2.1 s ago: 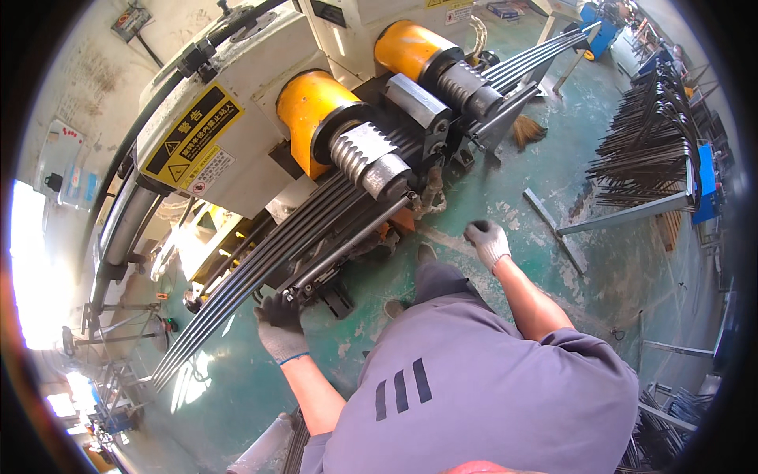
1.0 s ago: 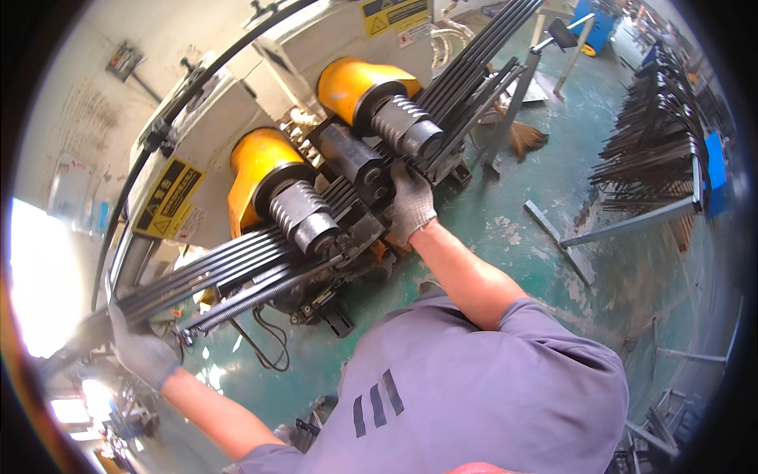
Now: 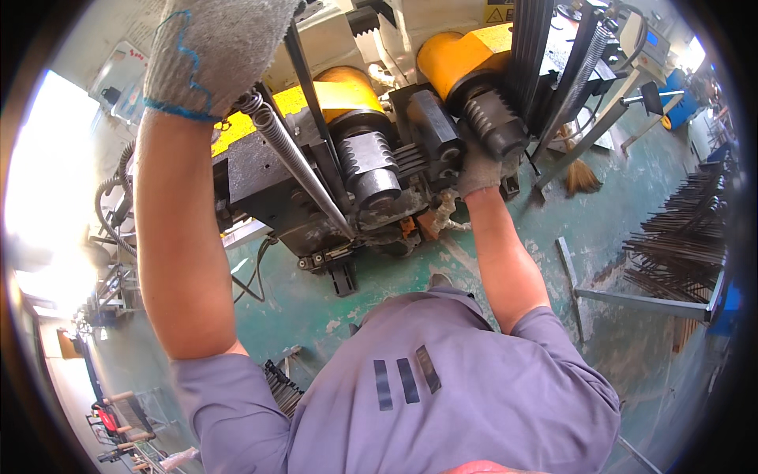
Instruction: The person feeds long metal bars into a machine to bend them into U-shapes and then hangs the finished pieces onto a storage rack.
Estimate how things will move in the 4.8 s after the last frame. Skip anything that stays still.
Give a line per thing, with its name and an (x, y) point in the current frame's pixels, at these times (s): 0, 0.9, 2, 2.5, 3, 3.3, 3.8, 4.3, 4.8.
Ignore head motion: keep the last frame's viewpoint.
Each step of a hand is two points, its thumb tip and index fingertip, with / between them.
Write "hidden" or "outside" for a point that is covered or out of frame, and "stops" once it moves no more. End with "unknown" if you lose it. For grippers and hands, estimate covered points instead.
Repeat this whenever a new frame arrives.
bundle of long metal bars: (409, 160) (409, 160) (411, 166) (405, 169) (407, 170) (455, 207) (380, 373) outside hidden
left hand: outside outside outside outside outside (144, 124)/(139, 85) outside outside unknown
right hand: (463, 123)/(469, 115) (461, 125)/(470, 114) (461, 145)/(457, 138) (453, 142)/(449, 135) (457, 165)/(447, 147) (497, 180)/(500, 166) (346, 309)/(341, 294) outside/(241, 472) unknown

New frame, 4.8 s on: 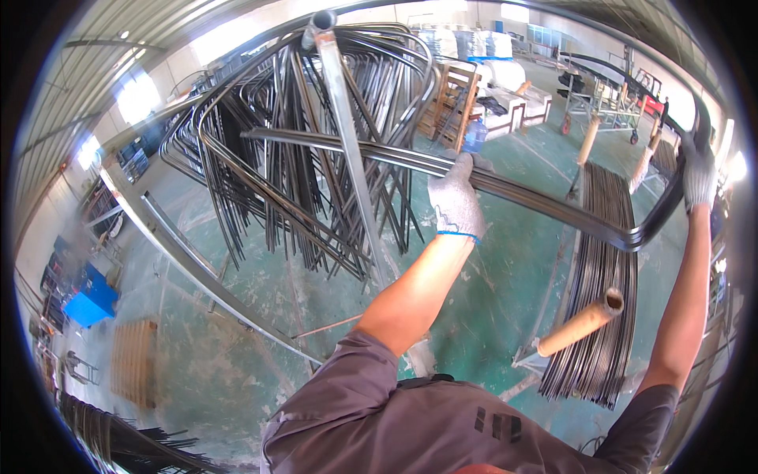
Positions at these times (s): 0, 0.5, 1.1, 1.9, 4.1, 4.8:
bundle of long metal bars: (663, 207) (366, 43) hidden hidden hidden hidden
bundle of long metal bars: hidden hidden hidden (581, 295) outside hidden
left hand: (459, 159)/(455, 156) (421, 131)/(429, 129) (564, 236)/(563, 230) (614, 300)/(618, 299) unknown
right hand: (676, 128)/(679, 134) (515, 22)/(527, 24) (645, 303)/(647, 309) (556, 370)/(557, 372) outside unknown

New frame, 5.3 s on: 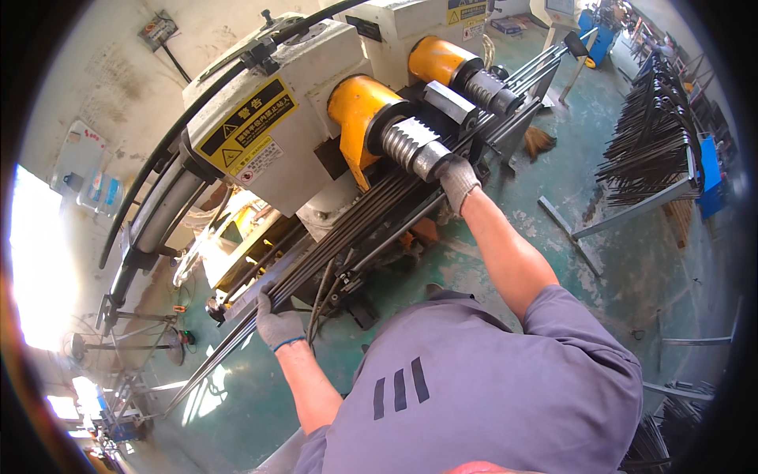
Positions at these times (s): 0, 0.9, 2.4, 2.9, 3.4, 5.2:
bundle of long metal bars: (377, 211) (371, 203) (226, 333) (202, 359) (270, 289) (397, 173)
left hand: (255, 297)/(263, 288) (263, 294)/(271, 279) (184, 387)/(186, 380) (194, 378)/(195, 368) (193, 375)/(193, 368) (335, 308)/(334, 302)
right hand: (441, 172)/(439, 168) (467, 182)/(461, 191) (533, 285)/(530, 279) (486, 266)/(487, 271) (508, 284)/(506, 294) (468, 255)/(475, 251)

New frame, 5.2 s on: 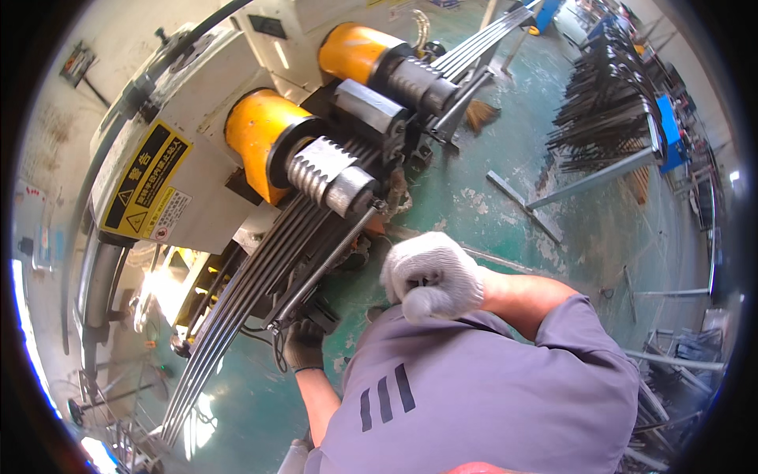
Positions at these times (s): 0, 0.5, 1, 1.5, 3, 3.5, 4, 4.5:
bundle of long metal bars: (308, 213) (308, 213) (370, 156) (418, 133) (399, 139) (408, 135) (393, 146) (395, 133)
left hand: (290, 331)/(288, 325) (279, 340)/(282, 336) (181, 357)/(175, 326) (39, 273)/(55, 245) outside unknown
right hand: (404, 315)/(414, 298) (435, 294)/(426, 297) (412, 141)/(402, 148) (392, 115)/(383, 112) (375, 114)/(376, 103) (381, 108)/(381, 99) (381, 124)/(375, 115) (382, 120)/(374, 113)

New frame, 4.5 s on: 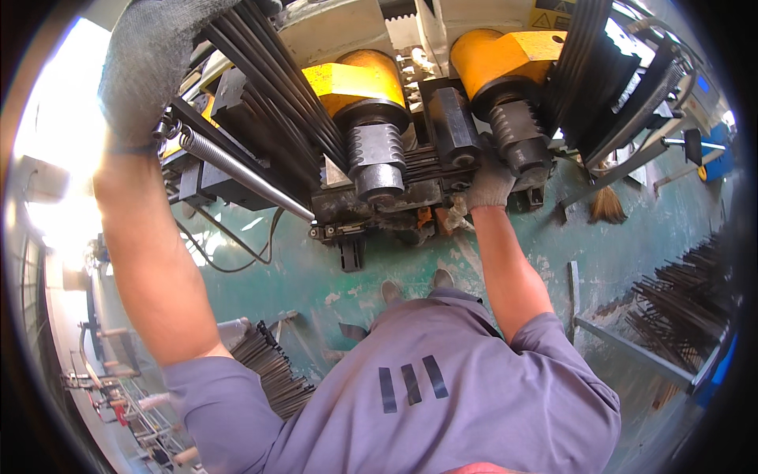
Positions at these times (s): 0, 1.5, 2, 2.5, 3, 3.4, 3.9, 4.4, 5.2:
bundle of long metal bars: (422, 164) (361, 389) (227, 434) hidden hidden hidden hidden hidden hidden
left hand: outside (215, 446)/(209, 446) outside outside unknown
right hand: (484, 142)/(483, 131) (409, 220)/(414, 205) (168, 357)/(156, 353) unknown

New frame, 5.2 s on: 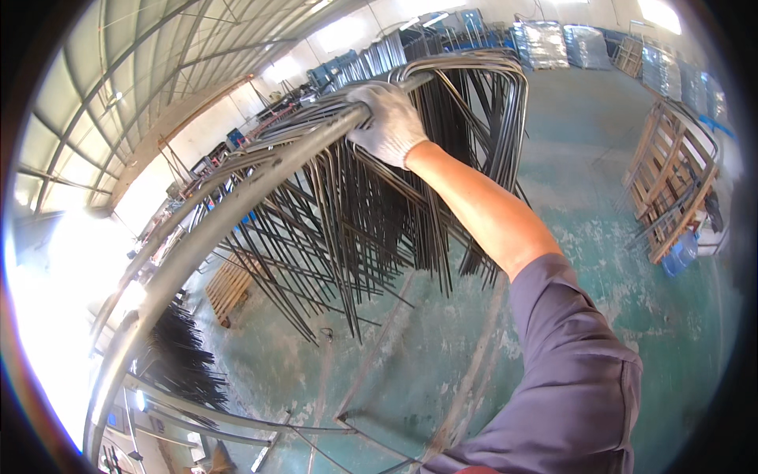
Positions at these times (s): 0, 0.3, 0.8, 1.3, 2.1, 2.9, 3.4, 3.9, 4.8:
left hand: (292, 433)/(283, 425) (290, 465)/(283, 457) outside outside outside unknown
right hand: (354, 123)/(353, 101) (314, 157)/(327, 124) (367, 463)/(376, 450) outside outside unknown

